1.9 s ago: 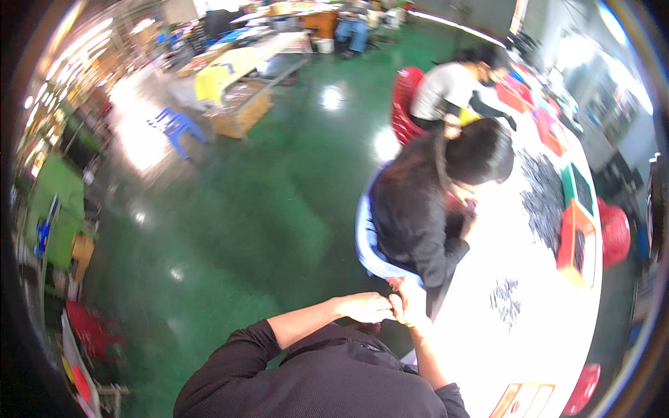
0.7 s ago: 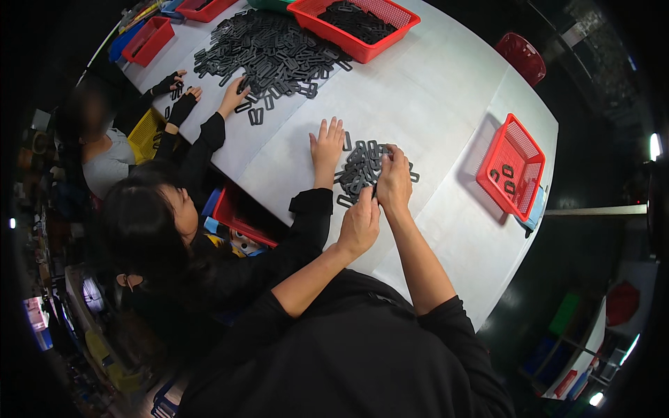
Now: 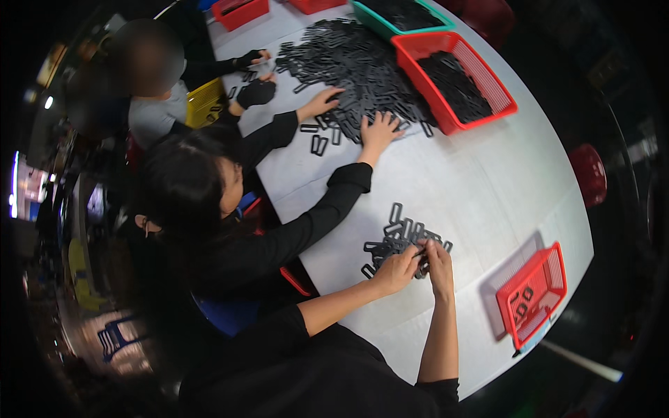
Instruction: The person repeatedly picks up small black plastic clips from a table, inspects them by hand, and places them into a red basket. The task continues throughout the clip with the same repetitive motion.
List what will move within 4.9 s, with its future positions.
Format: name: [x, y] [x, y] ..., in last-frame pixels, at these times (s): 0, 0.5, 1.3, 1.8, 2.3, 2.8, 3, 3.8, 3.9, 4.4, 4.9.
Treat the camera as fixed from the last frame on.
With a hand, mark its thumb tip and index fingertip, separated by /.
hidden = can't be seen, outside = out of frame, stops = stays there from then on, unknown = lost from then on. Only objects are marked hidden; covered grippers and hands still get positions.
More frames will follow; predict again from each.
black plastic clip: [420, 249] [486, 121] hidden hidden hidden hidden hidden hidden hidden hidden hidden
black plastic clip: hidden hidden [406, 228] [408, 276] [398, 283] [406, 305] [409, 313] [418, 312] [418, 292] [423, 306] [428, 320]
left hand: [418, 260]/[418, 256] [394, 267]/[395, 252] [373, 277]/[380, 261] [400, 269]/[402, 275] [399, 289]/[394, 286] [400, 297]/[395, 301] [406, 304]/[403, 303] [412, 309]/[409, 308] [414, 299]/[411, 299] [420, 294]/[428, 294] [423, 319]/[425, 317]
right hand: [429, 242]/[422, 244] [494, 127]/[489, 131] [405, 237]/[414, 231] [407, 288]/[417, 272] [429, 286]/[425, 256] [444, 289]/[451, 258] [455, 281]/[461, 253] [454, 269]/[466, 260] [450, 269]/[462, 259] [476, 236]/[480, 221] [486, 226]/[491, 218]

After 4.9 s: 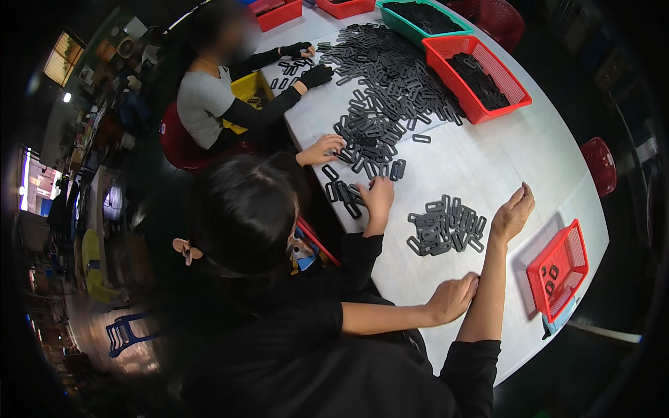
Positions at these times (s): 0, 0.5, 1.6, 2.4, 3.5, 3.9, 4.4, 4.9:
black plastic clip: [480, 278] [486, 291] [477, 218] hidden hidden hidden hidden hidden
black plastic clip: [495, 285] [495, 285] [495, 285] [476, 288] [458, 249] [476, 258] [498, 269] [498, 269]
black plastic clip: hidden hidden hidden hidden [450, 251] [454, 252] [460, 253] [465, 254]
left hand: [474, 279]/[474, 279] [481, 280]/[480, 280] [427, 227]/[425, 216] [420, 237]/[419, 220] [447, 250]/[455, 248] [452, 253]/[458, 245] [457, 251]/[462, 243] [457, 256]/[463, 248]
right hand: [521, 188]/[523, 184] [531, 202]/[531, 199] [489, 209]/[484, 209] [473, 298]/[483, 290] [462, 251]/[461, 241] [472, 223]/[463, 222] [484, 222]/[470, 216] [496, 222]/[485, 217]

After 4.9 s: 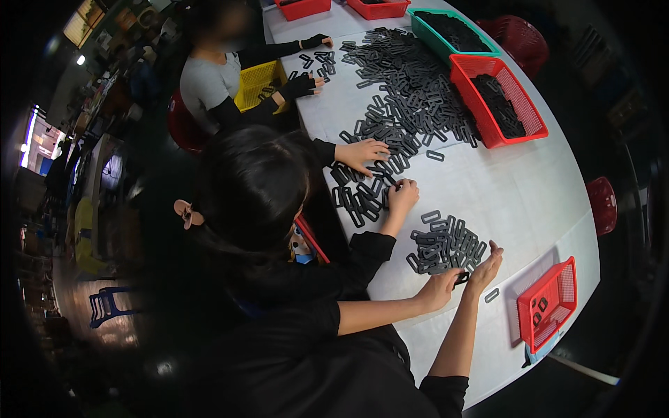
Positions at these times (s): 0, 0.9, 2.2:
black plastic clip: [462, 277] [455, 252] [477, 251]
left hand: [454, 279]/[461, 271] [455, 227]/[460, 225] [476, 243]/[472, 265]
right hand: [497, 251]/[486, 243] [461, 257]/[460, 247] [481, 272]/[477, 258]

